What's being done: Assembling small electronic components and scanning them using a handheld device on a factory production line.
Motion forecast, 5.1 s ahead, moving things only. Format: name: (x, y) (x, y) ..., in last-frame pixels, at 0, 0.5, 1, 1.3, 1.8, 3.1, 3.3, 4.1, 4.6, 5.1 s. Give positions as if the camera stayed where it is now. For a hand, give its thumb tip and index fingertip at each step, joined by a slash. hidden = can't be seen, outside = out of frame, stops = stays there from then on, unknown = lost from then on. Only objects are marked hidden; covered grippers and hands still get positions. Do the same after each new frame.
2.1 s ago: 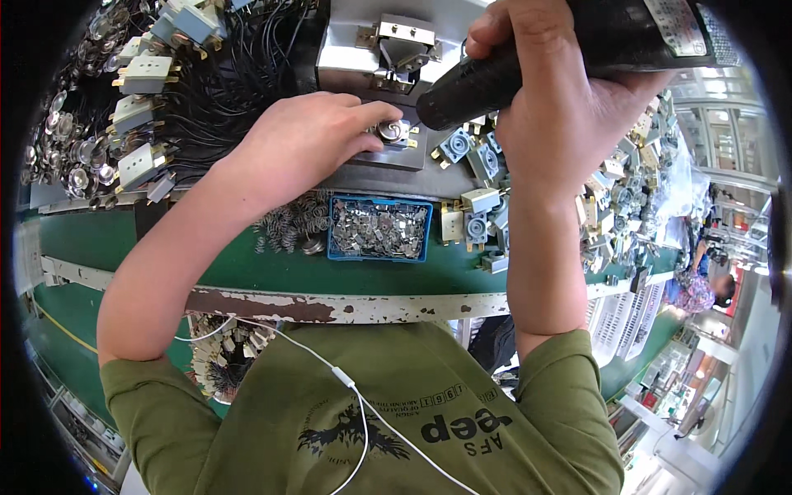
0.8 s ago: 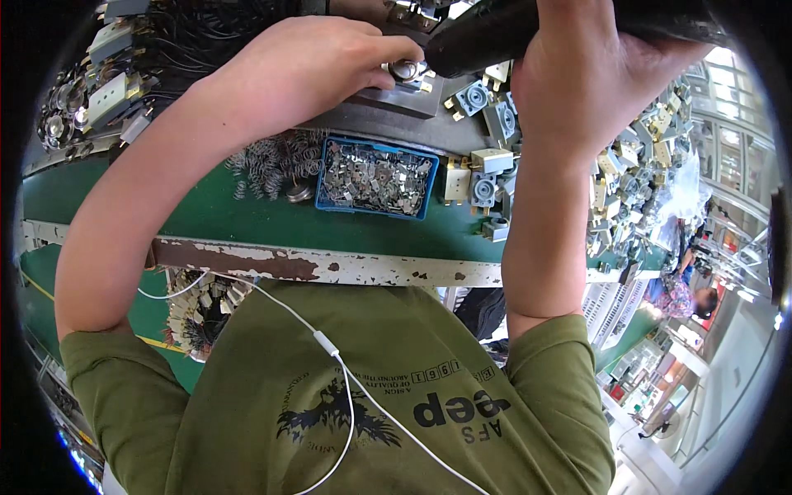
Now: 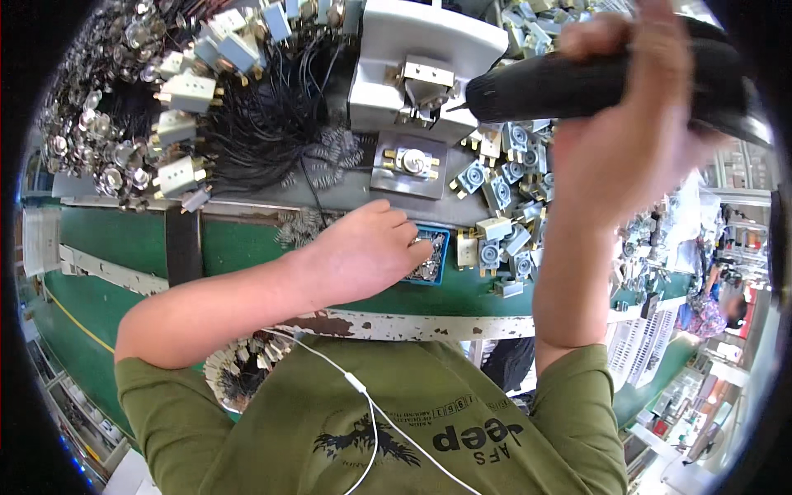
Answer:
black electric screwdriver: (600, 84) (585, 30) (445, 60) (468, 96) (480, 48) (445, 54) (591, 63) (534, 58) stops
grey thermostat with metal cap and black lead: (412, 162) (412, 162) (412, 162) (410, 160) hidden (414, 162) (419, 166) (180, 71) (198, 79) (198, 79)
grey thermostat housing with brass terminals: hidden hidden hidden hidden hidden hidden hidden hidden (550, 121) (469, 169)
left hand: (395, 263)/(403, 257) (400, 263)/(408, 252) (383, 174)/(379, 167) (388, 176)/(385, 166) (372, 177)/(381, 167) (388, 171)/(378, 145) (404, 182)/(415, 152) (191, 64)/(190, 49) (262, 187)/(268, 165) (273, 208)/(286, 191)
right hand: (600, 6)/(641, 6) outside outside outside outside (350, 32)/outside outside (545, 130)/(529, 103) (551, 141)/(555, 110) (471, 189)/(470, 141)

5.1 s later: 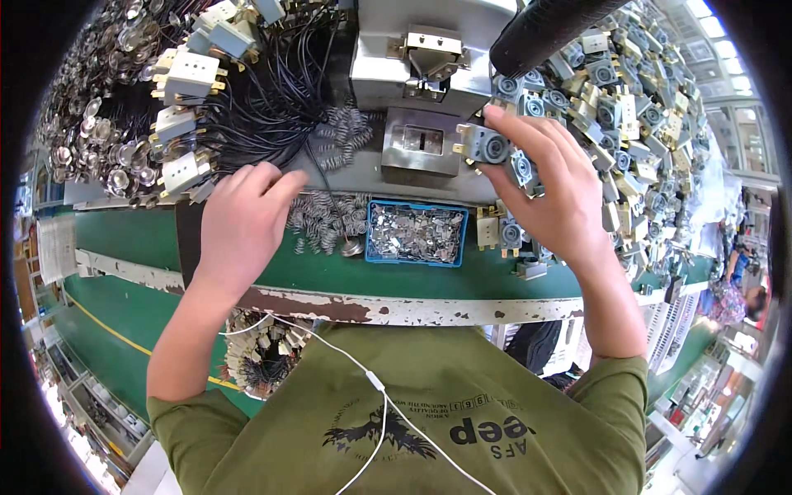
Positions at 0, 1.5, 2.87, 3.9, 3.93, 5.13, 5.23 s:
grey thermostat housing with brass terminals: (486, 145) hidden hidden (428, 138) stops
round metal capsule with black lead: (353, 247) (353, 247) (353, 247) (381, 202) (381, 200) (472, 231) (476, 230)
small coil spring: hidden (357, 152) (357, 139) (348, 125) (348, 122) hidden hidden
left hand: (285, 196)/(297, 177) (331, 154)/(335, 135) (333, 158)/(339, 145) (319, 141)/(334, 125) (320, 140)/(338, 124) (413, 140)/(412, 128) (413, 141)/(411, 131)
right hand: (490, 166)/(485, 114) (367, 166)/(382, 144) (375, 132)/(358, 148) (361, 175)/(363, 171) (362, 175)/(364, 168) (441, 236)/(430, 198) (441, 235)/(431, 195)

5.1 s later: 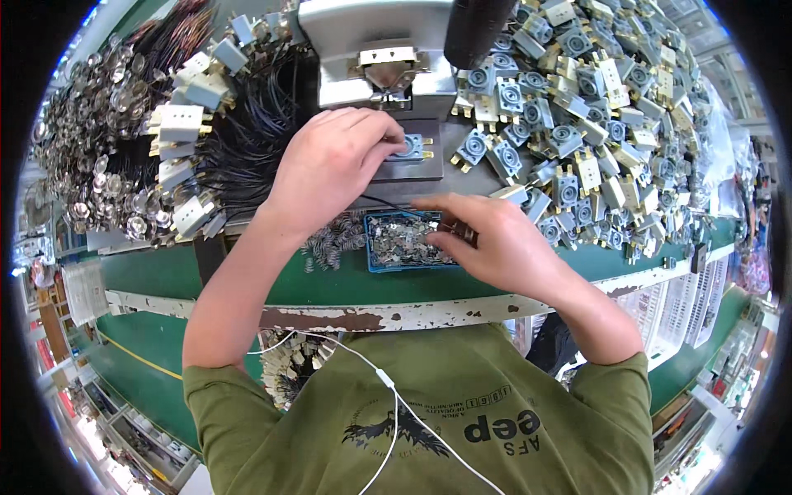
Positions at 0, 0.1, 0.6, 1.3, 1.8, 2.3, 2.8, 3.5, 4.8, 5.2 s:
black electric screwdriver: (478, 27) (478, 27) (478, 27) (478, 27) (478, 27) (478, 27) (478, 27) (478, 27) outside outside
round metal capsule with black lead: (463, 230) (467, 227) (477, 217) (435, 199) (403, 199) (403, 171) (392, 184) (376, 214) (395, 144) (390, 145)
left hand: (393, 150)/(390, 139) (395, 151)/(390, 142) (396, 168)/(392, 149) (372, 214)/(376, 198) (361, 194)/(368, 178) (376, 206)/(381, 189) (381, 210)/(393, 184) (385, 219)/(364, 198) (395, 160)/(401, 132) (396, 166)/(403, 133)
right hand: (436, 238)/(419, 203) (436, 238)/(420, 201) (454, 244)/(444, 193) (452, 205)/(434, 180) (445, 180)/(416, 169) (449, 173)/(427, 143) (428, 195)/(432, 138) (421, 213)/(400, 182) outside unknown

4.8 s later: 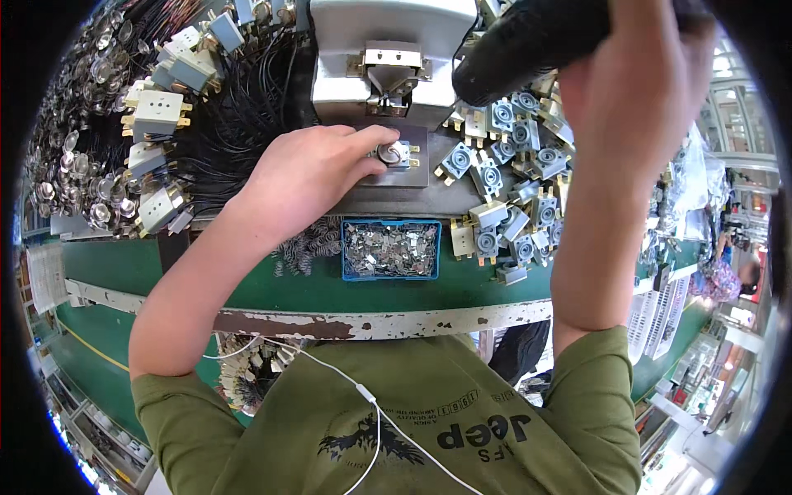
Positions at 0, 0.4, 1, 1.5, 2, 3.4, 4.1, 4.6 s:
black electric screwdriver: (563, 31) (566, 3) outside outside outside (522, 47) (553, 95) (586, 12)
left hand: (379, 167)/(387, 138) (378, 173)/(389, 139) (386, 174)/(390, 141) (384, 173)/(389, 142) (387, 169)/(394, 139) (379, 165)/(389, 136) (378, 249)/(378, 247) (392, 260)/(403, 247)

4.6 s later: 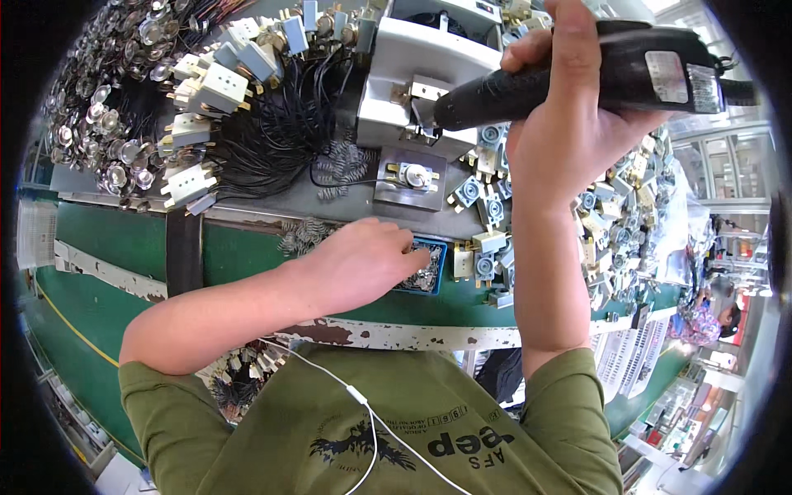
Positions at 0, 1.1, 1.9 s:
black electric screwdriver: (588, 77) (591, 71) (545, 28)
left hand: (395, 272)/(406, 262) (378, 187)/(379, 181) (385, 193)/(380, 186)
right hand: (636, 74)/(641, 37) outside/(593, 9) (428, 24)/outside

